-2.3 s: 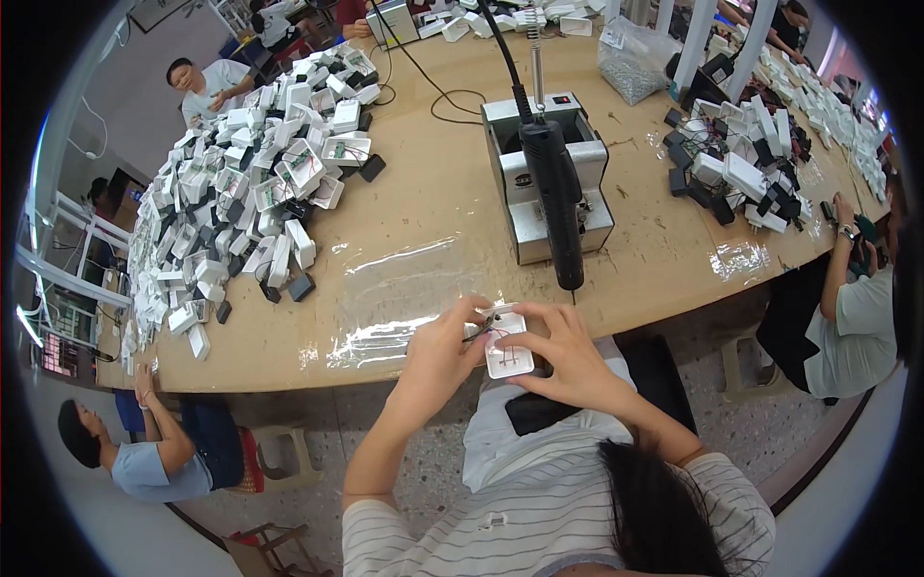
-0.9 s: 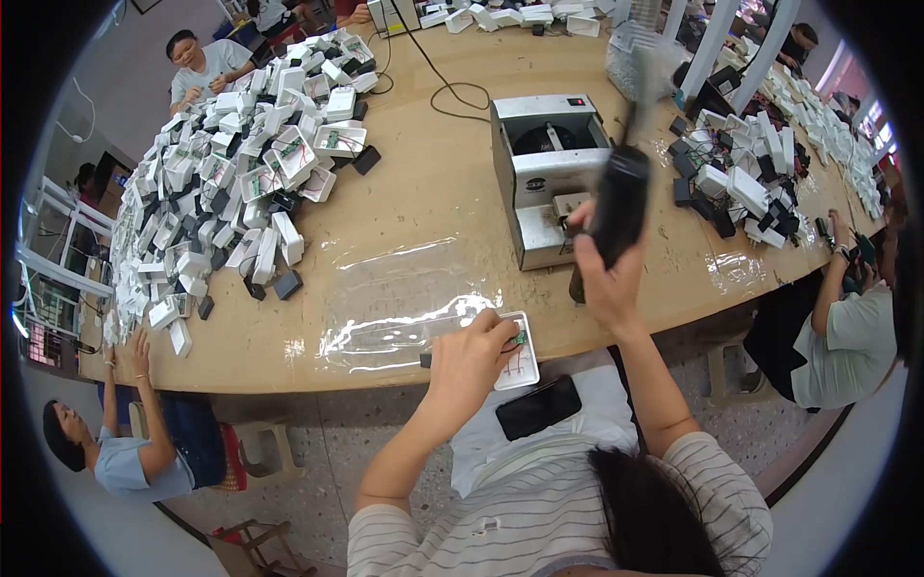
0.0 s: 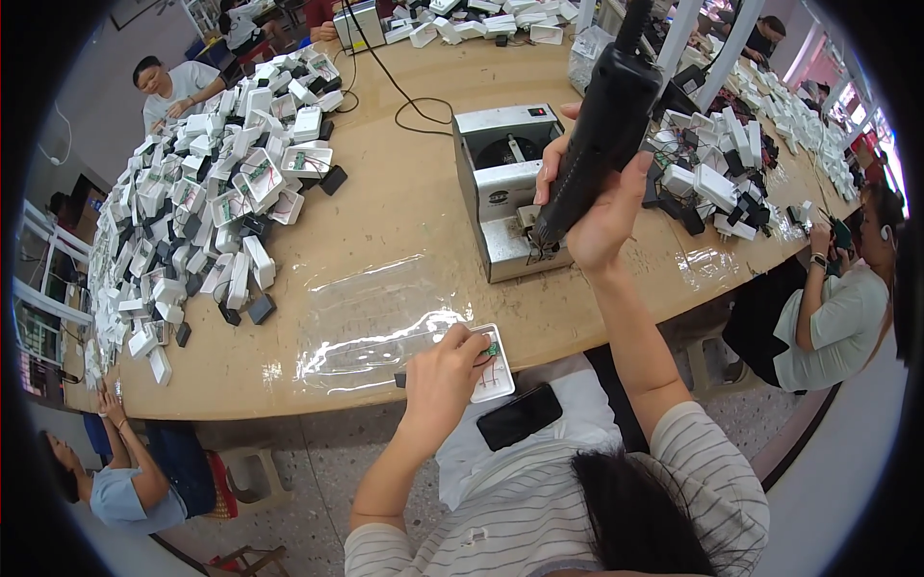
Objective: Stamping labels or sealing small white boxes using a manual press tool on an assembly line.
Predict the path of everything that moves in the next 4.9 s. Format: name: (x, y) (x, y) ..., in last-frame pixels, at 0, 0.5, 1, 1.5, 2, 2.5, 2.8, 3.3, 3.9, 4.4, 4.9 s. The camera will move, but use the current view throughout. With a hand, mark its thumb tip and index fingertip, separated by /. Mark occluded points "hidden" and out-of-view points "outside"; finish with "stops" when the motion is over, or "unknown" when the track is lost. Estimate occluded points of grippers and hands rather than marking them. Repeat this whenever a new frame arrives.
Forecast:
black electric screwdriver: (596, 144) (566, 139) (573, 252) (534, 272) (518, 300) (566, 244) (532, 218) stops
white plastic box with wired circuit board: (489, 362) (490, 362) (491, 362) (493, 367) (493, 369) (350, 293) (242, 157) hidden hidden hidden hidden
white plastic box with wired circuit board: (755, 144) (755, 144) (755, 144) (755, 144) (755, 144) (755, 144) (755, 144) (750, 144) (702, 187) (529, 356) (514, 366)
left hand: (489, 362)/(481, 348) (489, 361)/(479, 348) (492, 356)/(481, 350) (488, 357)/(484, 346) (487, 359)/(483, 345) (336, 293)/(343, 266) (286, 244)/(253, 185) (553, 377)/(566, 336) (601, 342)/(587, 274) (490, 391)/(494, 392) (479, 385)/(468, 339)
right hand: (657, 153)/(557, 107) (606, 183)/(526, 125) (620, 308)/(521, 216) (577, 314)/(501, 243) (553, 340)/(486, 269) (577, 277)/(536, 222) (689, 190)/(697, 160) (739, 158)/(754, 142) (748, 194)/(679, 163) (554, 348)/(536, 326) (513, 412)/(513, 359)

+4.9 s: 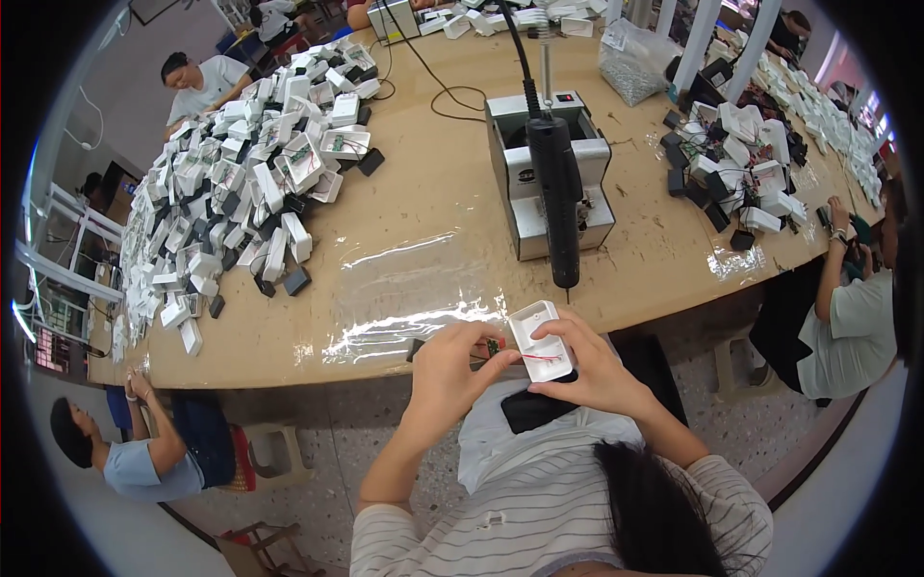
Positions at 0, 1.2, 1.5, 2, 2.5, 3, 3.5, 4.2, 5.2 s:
white plastic box with wired circuit board: (540, 342) (550, 339) (555, 328) (538, 334) (535, 343) (533, 341) stops
left hand: (505, 360)/(496, 313) (496, 337)/(489, 329) (509, 370)/(516, 340) (505, 351)/(501, 337) (507, 346)/(504, 321) (522, 344)/(518, 319) (514, 346)/(519, 323) (509, 324)/(509, 314) (532, 334)/(532, 314)
right hand: (536, 389)/(539, 335) (542, 387)/(544, 334) (544, 373)/(551, 318) (531, 379)/(534, 329) (530, 399)/(533, 359) (531, 386)/(539, 322) (536, 381)/(540, 347) (533, 378)/(529, 343) (531, 377)/(541, 311)

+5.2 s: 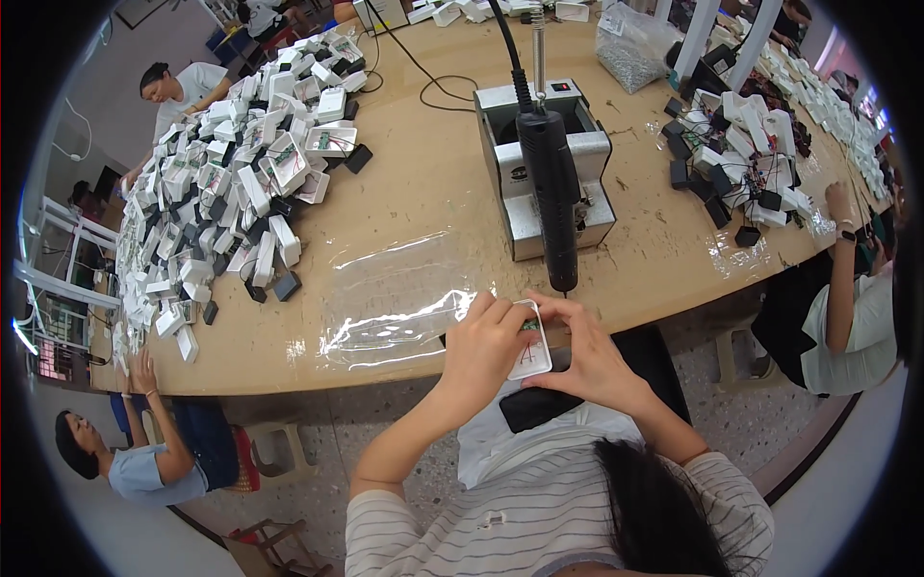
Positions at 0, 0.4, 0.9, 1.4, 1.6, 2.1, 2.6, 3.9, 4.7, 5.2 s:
black electric screwdriver: (552, 195) (552, 195) (684, 180) (641, 105) (619, 113) (599, 118) (630, 149) (581, 232) (595, 224) (668, 42)
right hand: (528, 382)/(536, 314) (554, 243)/(587, 189) (640, 187)/(646, 136) (707, 127)/(610, 64) (680, 134)/(589, 73) (651, 151)/(574, 114) (668, 210)/(596, 149) (618, 280)/(548, 255) (646, 255)/(561, 253) (706, 67)/(652, 22)

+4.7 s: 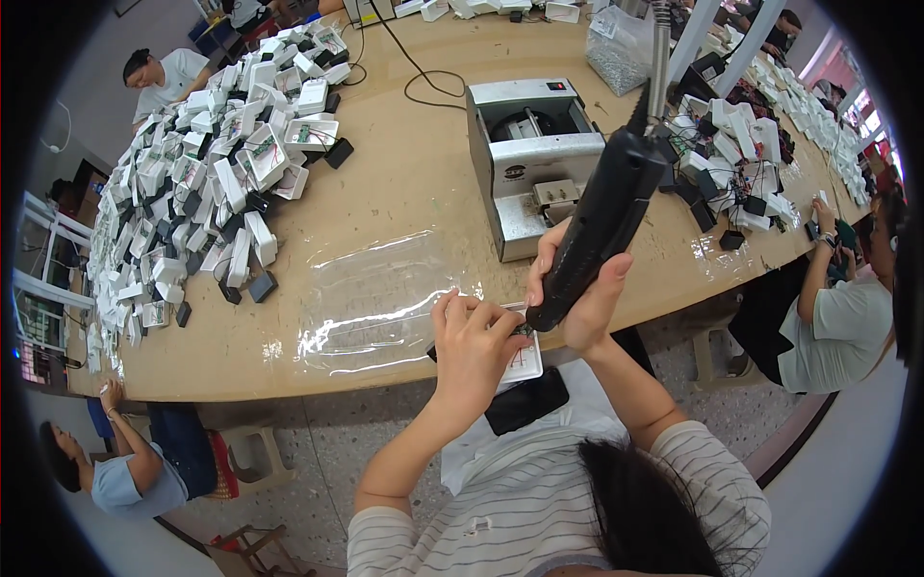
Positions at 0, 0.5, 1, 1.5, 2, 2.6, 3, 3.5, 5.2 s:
black electric screwdriver: (596, 228) (681, 50) (662, 89) (636, 130) (608, 137) (620, 234) (610, 242) (604, 249) (627, 268)
left hand: (525, 340)/(515, 322) (521, 341)/(515, 324) (519, 339)/(514, 322) (520, 340)/(515, 323) (522, 338)/(514, 321) (526, 338)/(517, 324) (528, 341)/(519, 326) (533, 342)/(525, 324) (501, 350)/(501, 330)
right hand: (645, 261)/(553, 255) (717, 78)/(661, 28) (716, 102)/(639, 43) (669, 162)/(611, 84) (638, 203)/(564, 101) (656, 289)/(579, 177) (639, 294)/(571, 200) (627, 307)/(569, 211) (647, 307)/(580, 216)

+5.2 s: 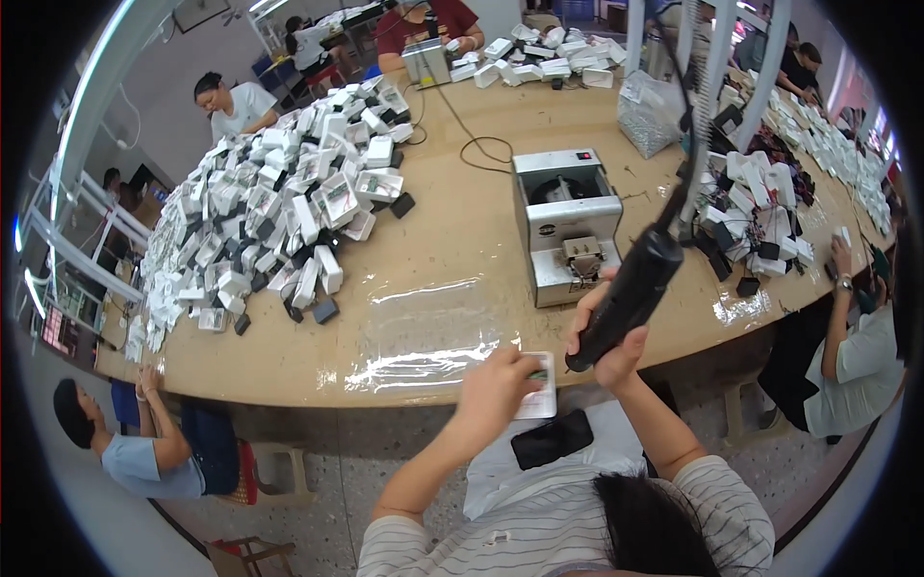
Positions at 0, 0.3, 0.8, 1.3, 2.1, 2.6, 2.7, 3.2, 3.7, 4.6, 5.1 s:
black electric screwdriver: (625, 300) (569, 279) (572, 250) stops
white plastic box with wired circuit board: (534, 385) (262, 271) hidden hidden hidden hidden hidden hidden hidden hidden hidden
white plastic box with wired circuit board: hidden (752, 195) (747, 182) (762, 183) (548, 380) (547, 372) (539, 373) (545, 371) (552, 372) stops
left hand: (533, 384)/(533, 366) (244, 260)/(245, 251) (423, 336)/(418, 307) (625, 386)/(633, 322) (508, 424)/(513, 399) (500, 365)/(499, 343) (495, 354)/(493, 335) (496, 353)/(505, 333) (516, 353)/(512, 324) (526, 376)/(528, 359) (541, 383)/(531, 368)
right hand: (647, 335)/(600, 266) (570, 309)/(578, 272) (742, 181)/(755, 178) (775, 162)/(754, 145) (566, 410)/(557, 400) (539, 405)/(543, 385) (534, 406)/(531, 384) (540, 406)/(532, 381) (554, 407)/(547, 384) (548, 410)/(534, 369) (547, 408)/(538, 367)

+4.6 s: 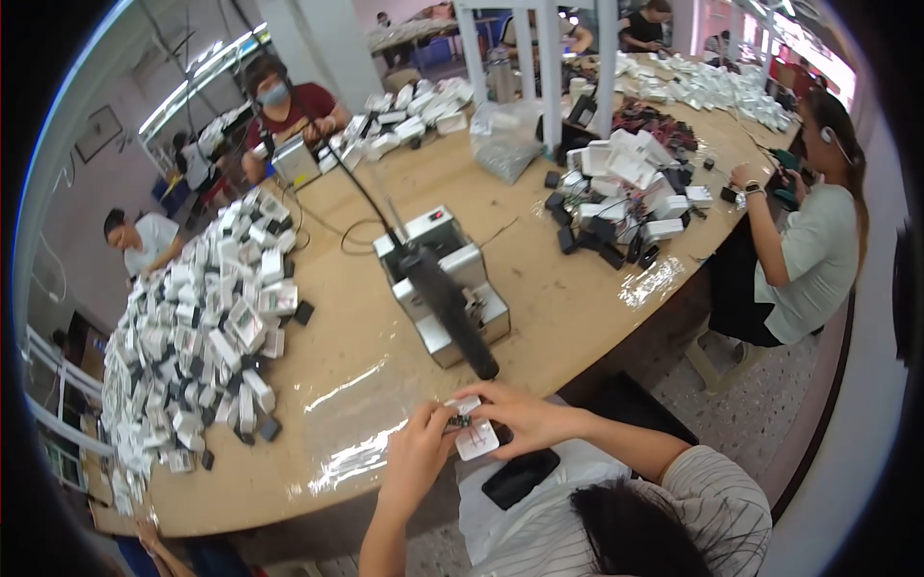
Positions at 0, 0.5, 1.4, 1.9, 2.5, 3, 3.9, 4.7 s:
left hand: (459, 430)/(453, 415) (478, 430)/(462, 420) (475, 427)/(459, 421) (465, 426)/(454, 417) (460, 411)/(449, 402) (466, 415)/(453, 404) (467, 419)/(459, 407) (458, 422)/(454, 402)
right hand: (494, 452)/(465, 421) (493, 450)/(469, 418) (491, 451)/(467, 390) (485, 453)/(465, 399) (480, 444)/(465, 412) (479, 446)/(469, 413) (483, 452)/(466, 414) (500, 440)/(473, 401)

